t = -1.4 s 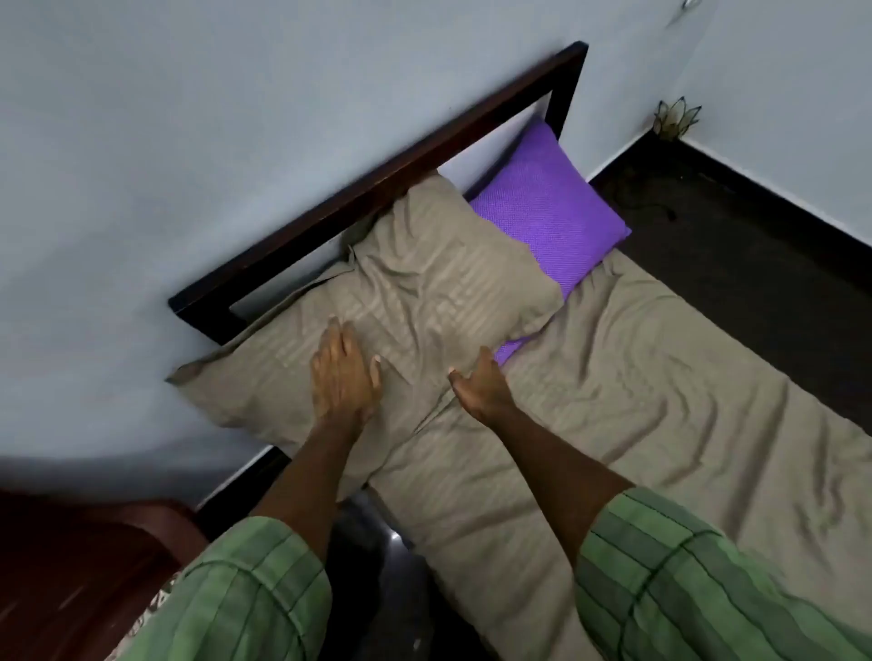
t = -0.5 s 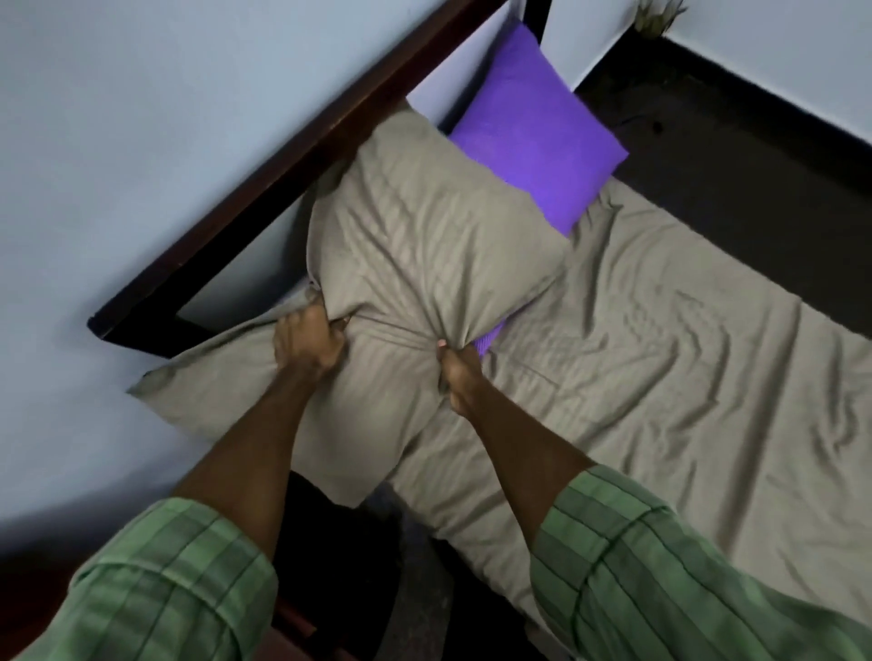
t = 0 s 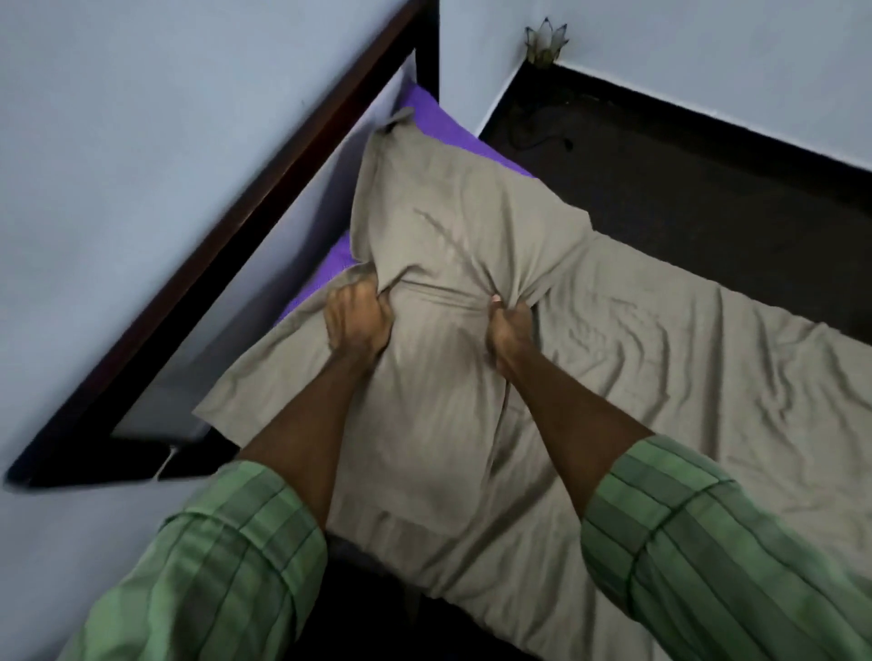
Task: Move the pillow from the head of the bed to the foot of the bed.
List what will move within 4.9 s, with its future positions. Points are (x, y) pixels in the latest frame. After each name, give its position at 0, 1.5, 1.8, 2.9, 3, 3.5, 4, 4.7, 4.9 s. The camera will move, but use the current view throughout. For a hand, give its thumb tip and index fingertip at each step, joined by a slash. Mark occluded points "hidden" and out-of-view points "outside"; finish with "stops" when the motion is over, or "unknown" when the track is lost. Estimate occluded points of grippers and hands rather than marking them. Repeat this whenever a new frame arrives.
beige striped pillow: (429, 320) (455, 335) (572, 401) outside outside outside outside outside outside
purple dotted pillow: (443, 134) hidden hidden hidden hidden hidden hidden outside outside
left hand: (381, 294)/(368, 296) (409, 314)/(394, 305) (521, 380)/(495, 376) outside outside outside outside outside outside
right hand: (496, 296)/(506, 297) (499, 325)/(521, 337) (636, 402)/(657, 407) outside outside outside outside outside outside

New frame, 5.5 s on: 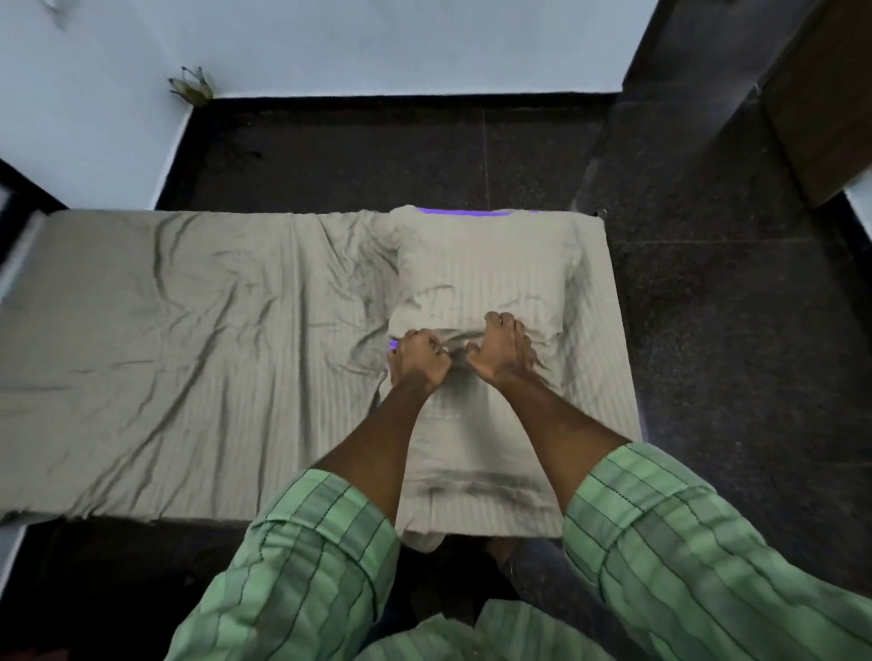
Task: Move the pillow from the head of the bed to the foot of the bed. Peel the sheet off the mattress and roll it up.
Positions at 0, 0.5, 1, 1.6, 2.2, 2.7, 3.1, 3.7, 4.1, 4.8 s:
beige striped bed sheet: (286, 361) (286, 361) (286, 361) (286, 361) (286, 361) (23, 363) outside (20, 360) (9, 373) (36, 351)
left hand: (442, 350)/(440, 343) (249, 380)/(253, 386) outside outside outside outside outside outside outside outside
right hand: (470, 345)/(488, 324) (268, 382)/(293, 358) outside/(20, 423) outside outside outside outside outside outside outside

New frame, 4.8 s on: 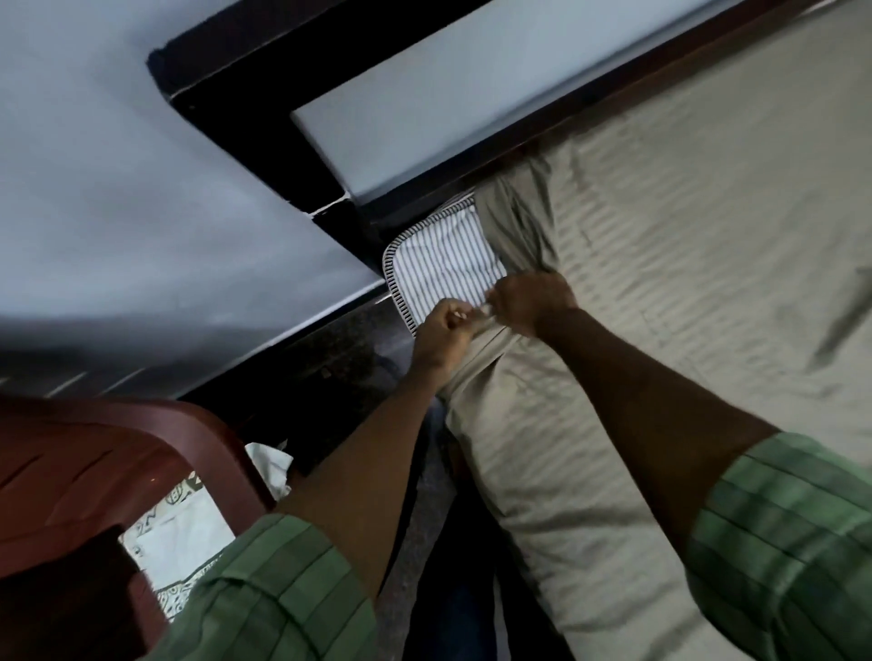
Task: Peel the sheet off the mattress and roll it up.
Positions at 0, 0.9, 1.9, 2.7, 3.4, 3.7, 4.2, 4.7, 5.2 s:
beige striped bed sheet: (722, 313) outside (855, 514) (783, 578) (751, 547) (760, 570) (862, 660) outside outside
left hand: (484, 310)/(472, 324) (577, 256)/(574, 238) (501, 400)/(467, 351) (457, 386)/(432, 377) (450, 408)/(437, 406) (459, 442)/(468, 465) (565, 548)/(563, 546) (613, 607)/(607, 636) outside
right hand: (490, 289)/(500, 289) (606, 264)/(612, 245) (514, 405)/(528, 393) (482, 484)/(495, 467) (461, 463)/(474, 443) (435, 511)/(484, 482) (582, 551)/(600, 529) outside outside

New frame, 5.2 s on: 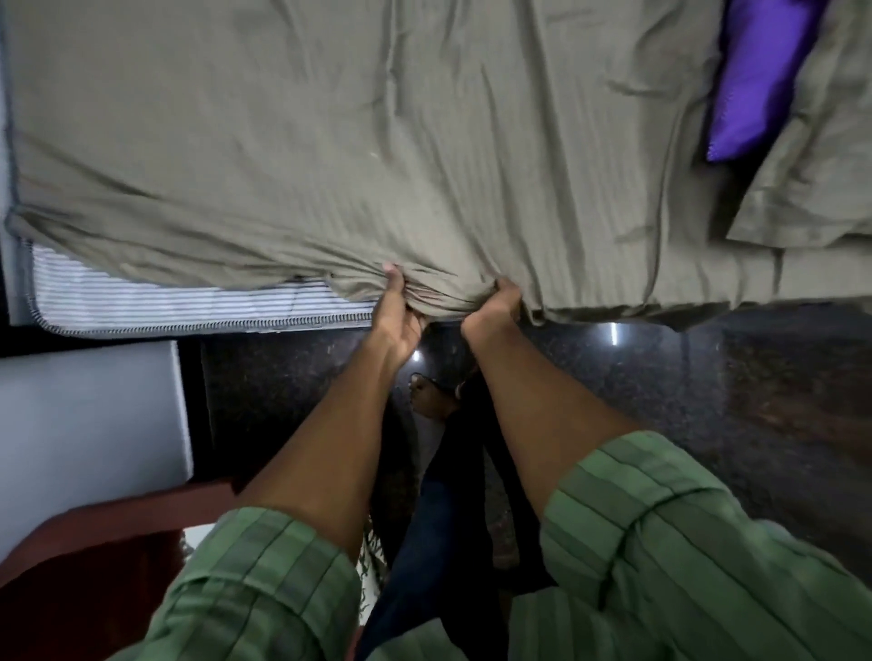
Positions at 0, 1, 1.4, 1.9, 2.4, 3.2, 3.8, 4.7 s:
beige striped bed sheet: (450, 123) (532, 75) (595, 22) (826, 18) outside outside outside outside
left hand: (397, 265)/(431, 274) (590, 228)/(599, 259) (740, 263)/(737, 281) outside outside outside outside outside
right hand: (491, 272)/(485, 286) (664, 194)/(656, 205) (762, 257)/(740, 271) outside outside outside outside outside

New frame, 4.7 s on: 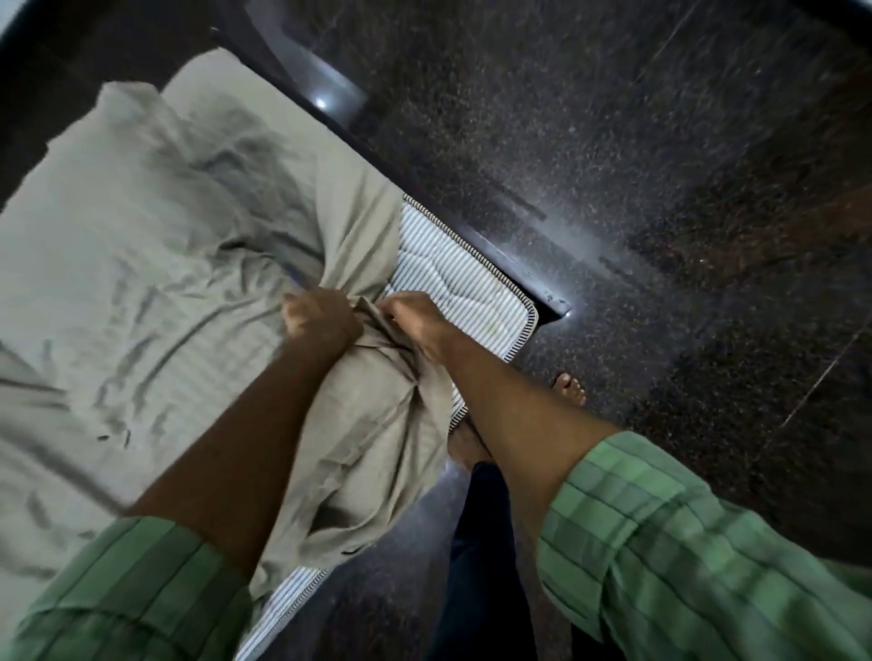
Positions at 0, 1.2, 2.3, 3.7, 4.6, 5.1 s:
beige striped bed sheet: (354, 423) (49, 539) (49, 539) (215, 106) outside (136, 552)
left hand: (345, 317)/(329, 305) (453, 158)/(461, 156) outside (156, 73)/(148, 84) (100, 35)/(114, 68) outside
right hand: (378, 309)/(376, 318) (472, 146)/(469, 159) outside (147, 65)/(140, 72) (120, 48)/(122, 87) outside

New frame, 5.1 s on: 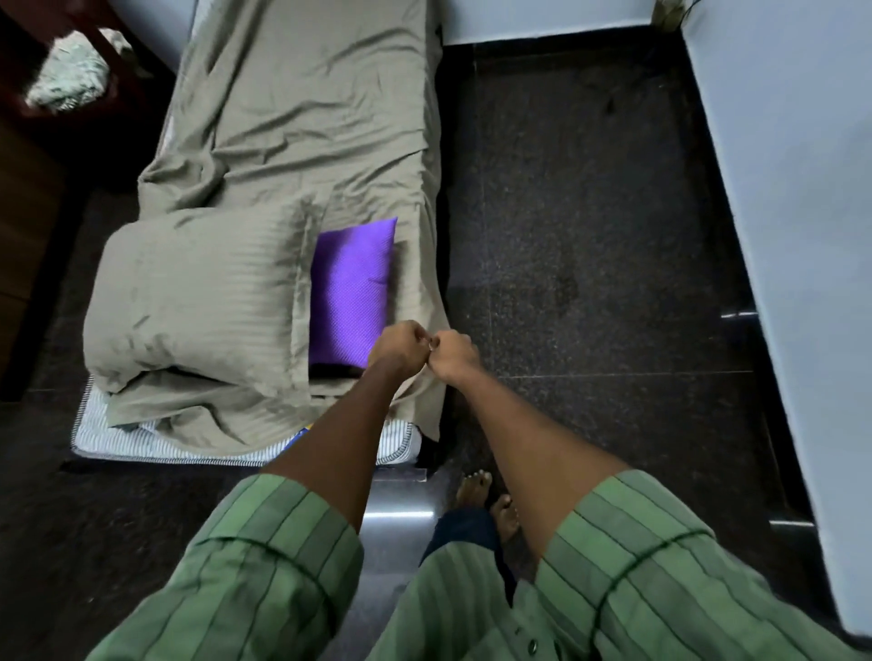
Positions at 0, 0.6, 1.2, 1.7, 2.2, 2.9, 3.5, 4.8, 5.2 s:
beige striped bed sheet: (307, 143) (307, 143) (307, 143) (307, 143) (307, 143) outside outside (278, 54) (277, 45)
left hand: (426, 342)/(429, 342) (444, 168)/(449, 168) outside outside outside outside outside outside/(344, 9) outside/(356, 3)
right hand: (434, 353)/(431, 352) (458, 175)/(456, 186) outside/(447, 2) outside outside outside outside (345, 11)/(364, 29) outside

